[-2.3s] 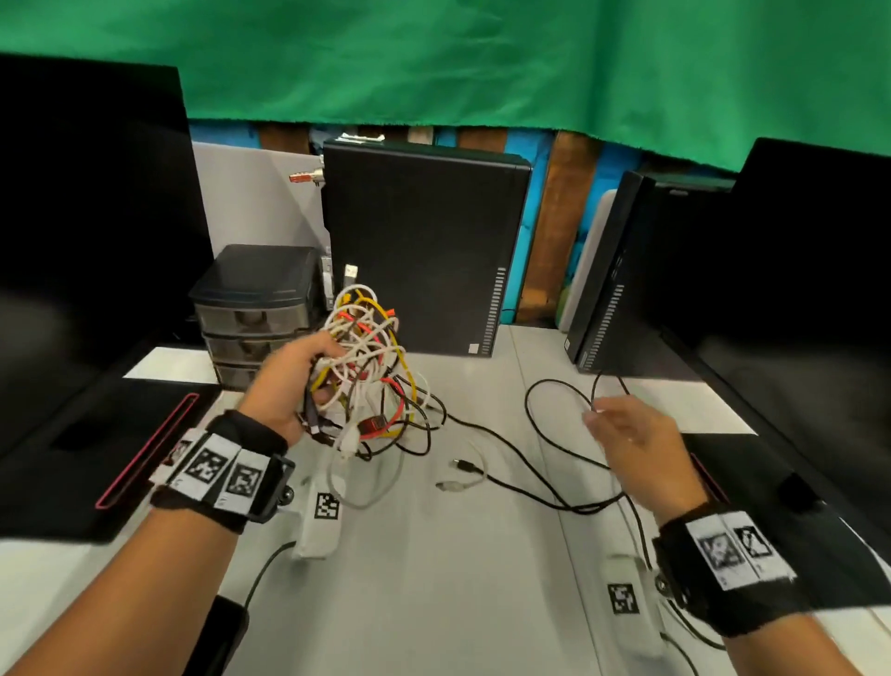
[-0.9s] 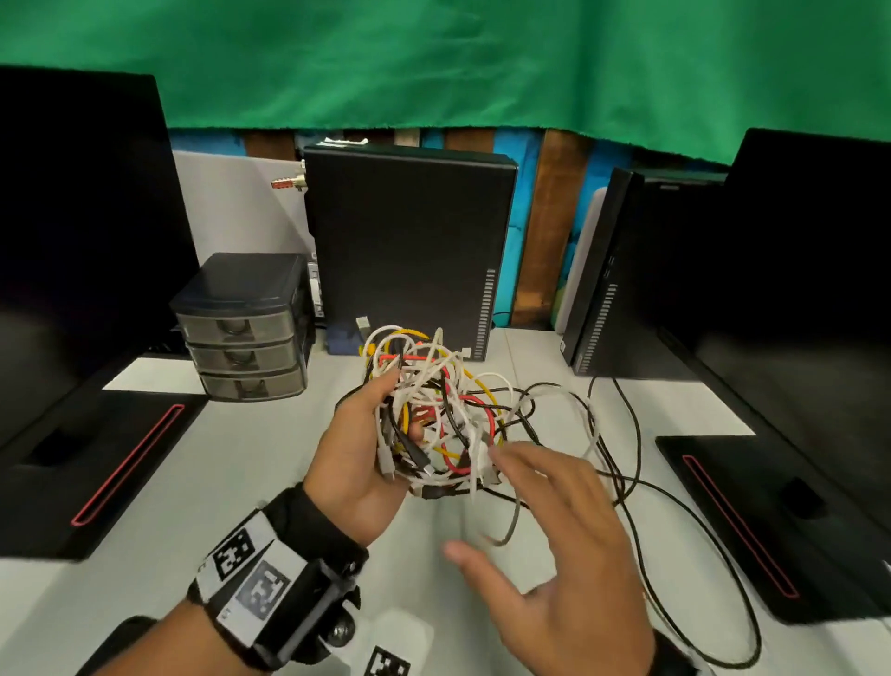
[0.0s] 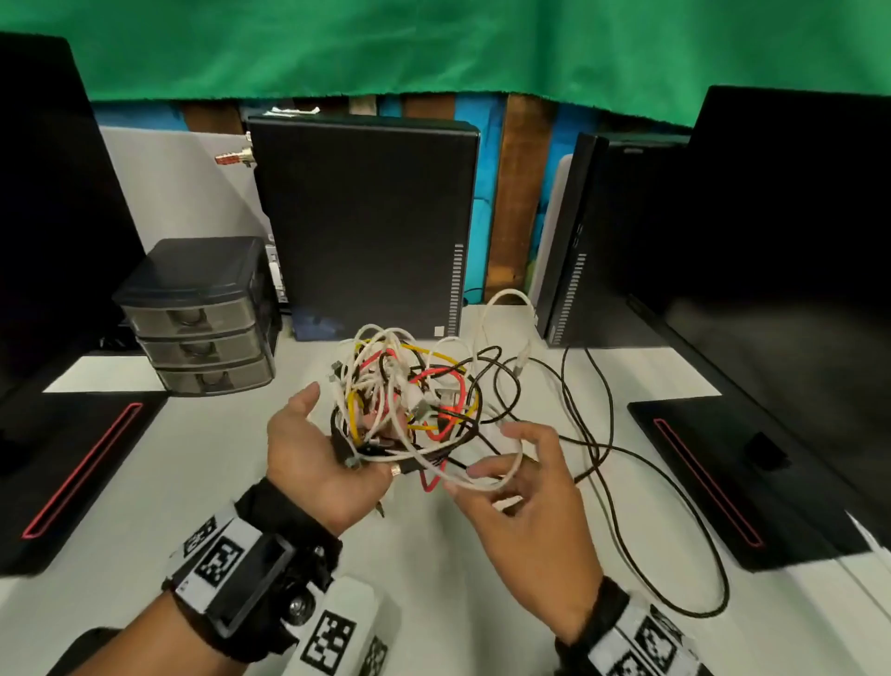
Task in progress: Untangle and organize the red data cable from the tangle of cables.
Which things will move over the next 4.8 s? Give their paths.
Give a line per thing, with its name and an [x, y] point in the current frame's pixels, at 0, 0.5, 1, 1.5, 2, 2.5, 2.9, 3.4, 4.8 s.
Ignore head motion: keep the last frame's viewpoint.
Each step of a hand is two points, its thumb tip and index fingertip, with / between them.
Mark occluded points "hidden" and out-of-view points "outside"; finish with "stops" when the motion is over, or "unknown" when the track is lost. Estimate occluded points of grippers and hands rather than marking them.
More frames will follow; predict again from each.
tangled bundle of cables: [404, 401] [349, 393] [396, 424] [411, 428] [452, 457] [465, 462] [461, 476] [465, 492] [425, 477]
red data cable: [443, 411] [458, 394] [534, 377] [514, 372] [452, 423] [425, 409] [421, 419] [496, 451] [489, 450]
yellow data cable: [411, 383] [373, 360] [428, 368] [467, 413] [496, 443] [502, 399] [493, 420] [495, 435] [466, 446]
left hand: [339, 379]/[394, 366] [342, 376]/[350, 380] [386, 410]/[400, 372] [392, 446]/[414, 383] [458, 455]/[447, 395] [476, 466]/[471, 455] [478, 454]/[466, 495] [473, 448]/[455, 496] [417, 417]/[384, 458]
right hand: [444, 482]/[488, 430] [525, 427]/[544, 357] [597, 384]/[590, 376] [558, 417]/[558, 394] [550, 400]/[548, 409] [488, 458]/[495, 459] [485, 467]/[490, 483] [505, 471]/[519, 475] [542, 464]/[520, 481]

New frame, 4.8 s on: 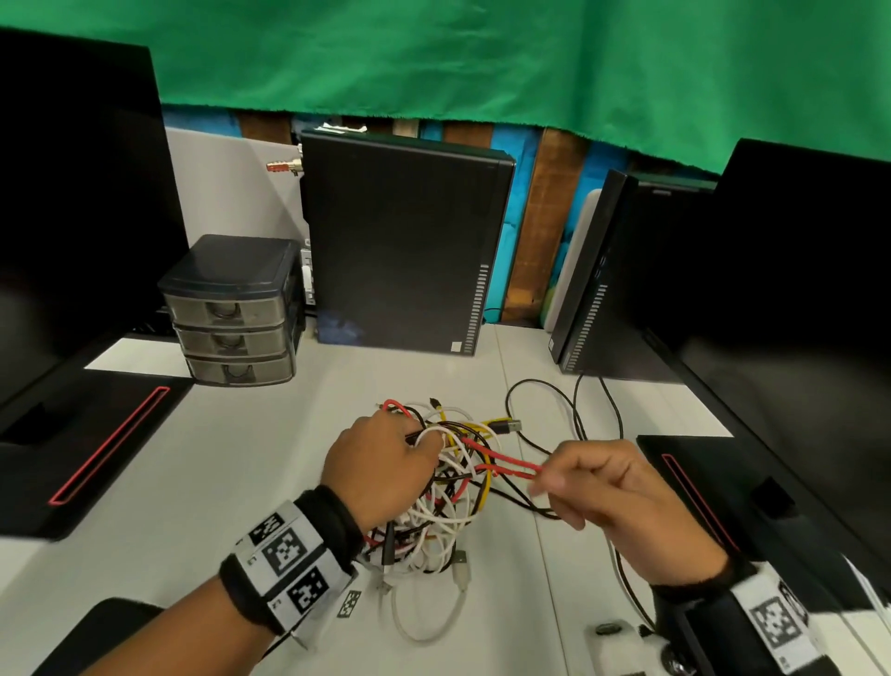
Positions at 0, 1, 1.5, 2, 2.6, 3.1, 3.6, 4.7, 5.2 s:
tangled bundle of cables: [439, 485] [446, 528] [423, 499] [430, 474] [463, 452] [487, 489] [464, 490] [497, 538] [460, 524]
red data cable: [508, 464] [523, 497] [531, 486] [471, 411] [470, 413] [446, 442] [429, 435] [547, 498] [560, 511]
yellow data cable: [480, 460] [475, 536] [458, 488] [451, 467] [456, 441] [492, 499] [455, 480] hidden [385, 564]
left hand: [435, 427]/[401, 463] [469, 487]/[415, 499] [436, 451]/[392, 471] [421, 406]/[427, 433] [452, 416]/[484, 421] [488, 510]/[475, 460] [449, 441]/[452, 444] [549, 513]/[563, 513] [488, 553]/[484, 478]
right hand: [559, 482]/[535, 496] [493, 512]/[493, 518] [557, 433]/[545, 427] [487, 498]/[479, 494] [455, 521]/[461, 485] [527, 482]/[518, 448] [459, 517]/[467, 478] [516, 494]/[495, 516] [547, 445]/[520, 439]

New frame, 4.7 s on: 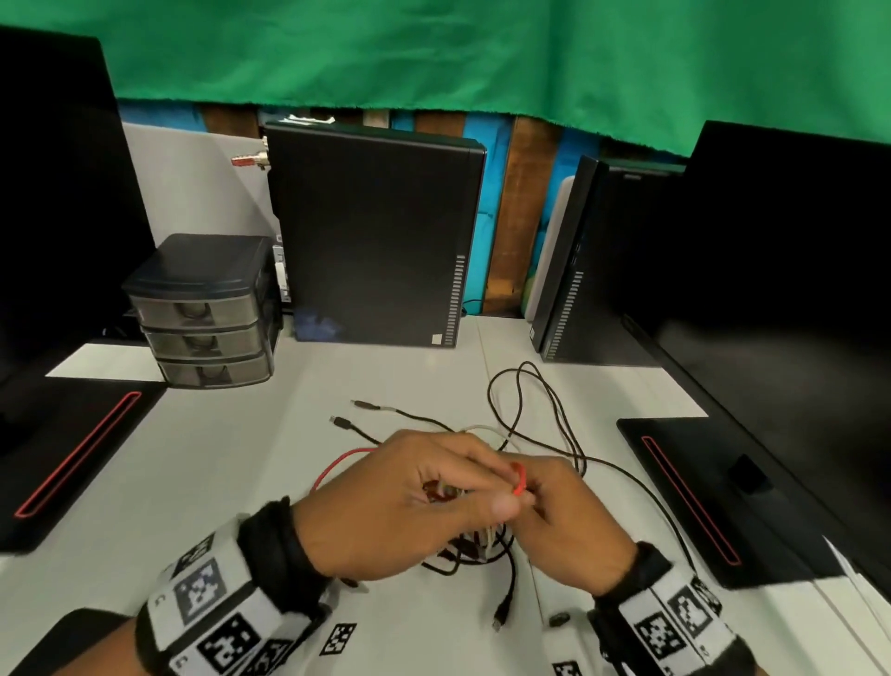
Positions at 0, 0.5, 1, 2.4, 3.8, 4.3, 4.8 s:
tangled bundle of cables: [471, 523] [438, 513] [405, 496] [396, 493] [404, 490] [395, 489] [394, 487]
red data cable: [518, 481] [532, 493] [478, 427] [563, 534] [502, 529] [482, 514] [502, 463]
yellow data cable: hidden [364, 556] [370, 570] [362, 574] [342, 562] [330, 563] [340, 566]
left hand: [518, 495]/[534, 495] [466, 539]/[463, 466] [439, 492]/[384, 446] [405, 527]/[394, 467] [394, 520]/[399, 486] [396, 521]/[403, 488] [394, 522]/[398, 470]
right hand: [491, 479]/[471, 502] [519, 429]/[493, 424] [592, 427]/[547, 385] [423, 544]/[436, 560] [519, 417]/[519, 406] [453, 431]/[472, 450] [430, 466]/[427, 448]

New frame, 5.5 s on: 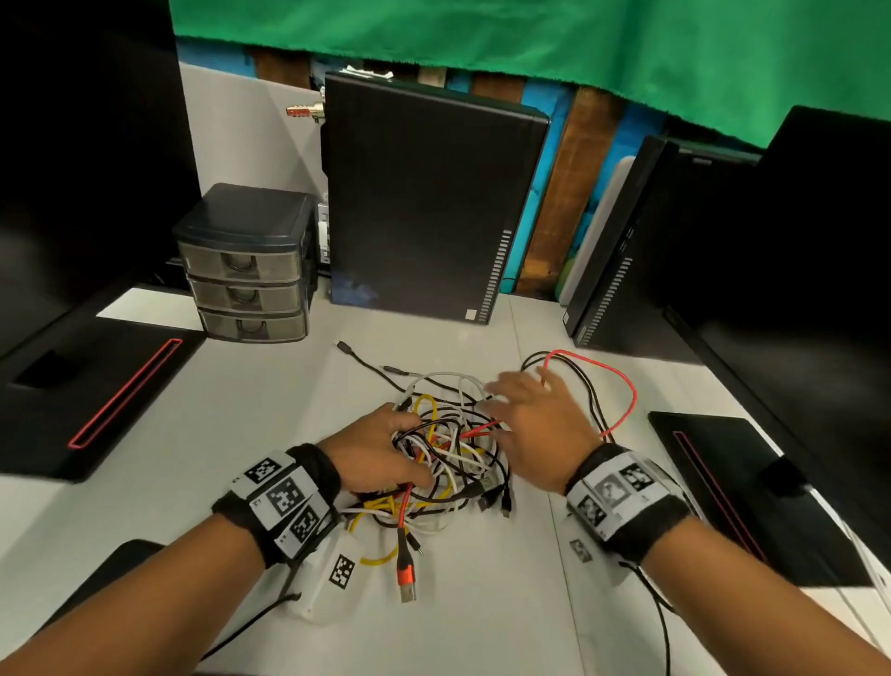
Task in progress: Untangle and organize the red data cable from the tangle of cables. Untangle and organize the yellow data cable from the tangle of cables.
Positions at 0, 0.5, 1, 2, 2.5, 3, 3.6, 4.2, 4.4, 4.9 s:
tangled bundle of cables: [443, 453] [447, 447] [448, 454] [425, 459] [439, 430] [435, 430] [377, 372] [315, 321] [369, 320] [447, 391]
red data cable: [585, 390] [575, 404] [567, 398] [621, 462] [487, 383] [543, 405] [531, 389] [715, 468] stops
yellow data cable: [379, 523] [408, 517] [407, 525] [376, 515] [400, 491] [395, 483] [359, 392] [315, 335] [351, 334] [421, 399]
left hand: [435, 482]/[436, 438] [457, 486]/[454, 443] [451, 486]/[451, 457] [398, 531]/[436, 436] [401, 481]/[428, 419] [397, 459]/[430, 427] [366, 372]/[381, 351] [306, 318]/[329, 306] [343, 310]/[367, 297] [427, 356]/[458, 367]
right hand: [494, 432]/[475, 404] [540, 373]/[544, 380] [541, 359]/[545, 367] [436, 442]/[429, 448] [488, 371]/[485, 375] [557, 351]/[546, 360] [538, 383]/[524, 397] [654, 328]/[660, 320] [567, 372]/[566, 356] [541, 441]/[541, 421]

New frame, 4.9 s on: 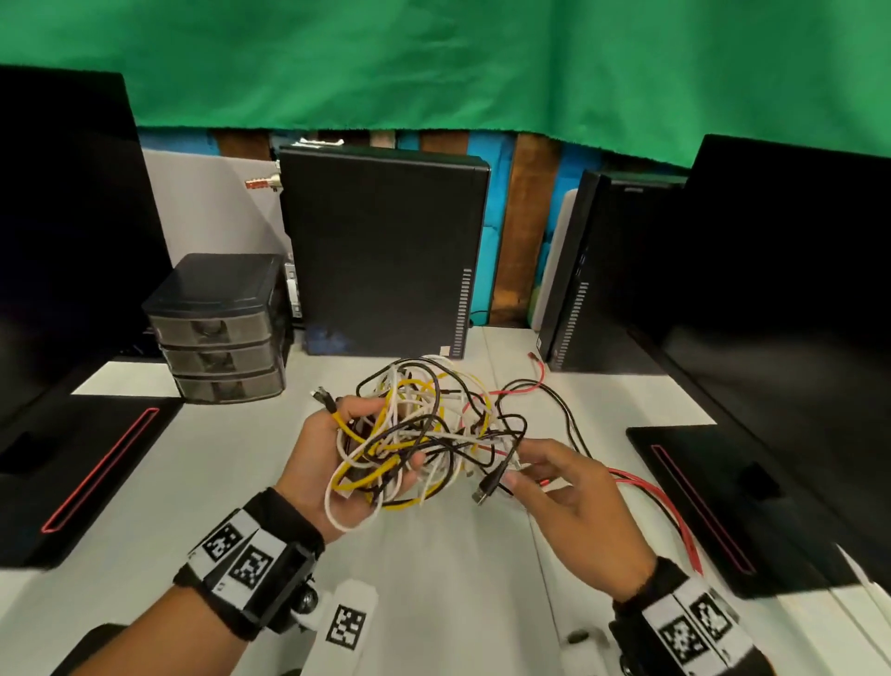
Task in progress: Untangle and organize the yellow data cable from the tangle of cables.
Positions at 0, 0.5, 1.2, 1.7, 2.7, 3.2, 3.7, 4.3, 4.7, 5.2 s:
tangled bundle of cables: [408, 435] [409, 422] [444, 429] [454, 430] [462, 434] [471, 454] [470, 478] [465, 474] [471, 476] [457, 456]
yellow data cable: [383, 446] [380, 436] [463, 480] [472, 485] [483, 496] [452, 508] [440, 533] [425, 525] [436, 524] [528, 442]
left hand: [386, 402]/[416, 410] [378, 395]/[418, 402] [441, 414]/[449, 404] [462, 456]/[464, 408] [465, 463]/[471, 416] [449, 469]/[481, 422] [464, 483]/[489, 445] [458, 464]/[491, 451] [458, 452]/[487, 434] [443, 441]/[470, 427]
right hand: [507, 474]/[504, 454] [520, 450]/[517, 436] [510, 458]/[485, 448] [500, 464]/[472, 443] [488, 473]/[497, 468] [549, 427]/[539, 435] [495, 480]/[486, 465] [492, 479]/[486, 471] [483, 488]/[482, 483] [587, 433]/[582, 414]

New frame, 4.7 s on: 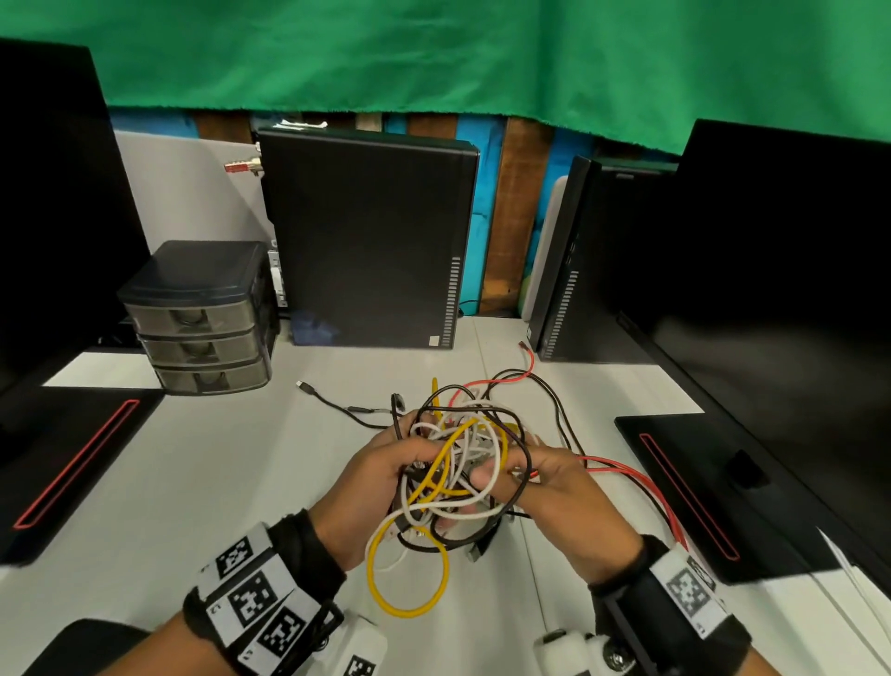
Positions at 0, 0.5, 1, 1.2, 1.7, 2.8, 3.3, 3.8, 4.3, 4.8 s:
tangled bundle of cables: [457, 467] [442, 446] [438, 430] [426, 416] [402, 397] [330, 359] [381, 362] [393, 378] [429, 423] [413, 394]
yellow data cable: [420, 516] [515, 431] [457, 474] [428, 476] [431, 508] [415, 527] [458, 486] [477, 473] [429, 501] [413, 492]
left hand: [443, 442]/[473, 424] [428, 432]/[456, 417] [435, 415]/[441, 396] [416, 393]/[422, 386] [400, 377]/[406, 373] [326, 341]/[335, 330] [363, 350]/[397, 339] [382, 357]/[411, 353] [443, 419]/[431, 408] [387, 405]/[422, 371]
right hand: [469, 479]/[468, 473] [574, 422]/[570, 403] [415, 523]/[429, 512] [436, 512]/[427, 502] [430, 540]/[414, 530] [438, 568]/[433, 581] [470, 461]/[470, 401] [476, 452]/[455, 434] [457, 494]/[442, 494] [445, 475]/[429, 495]

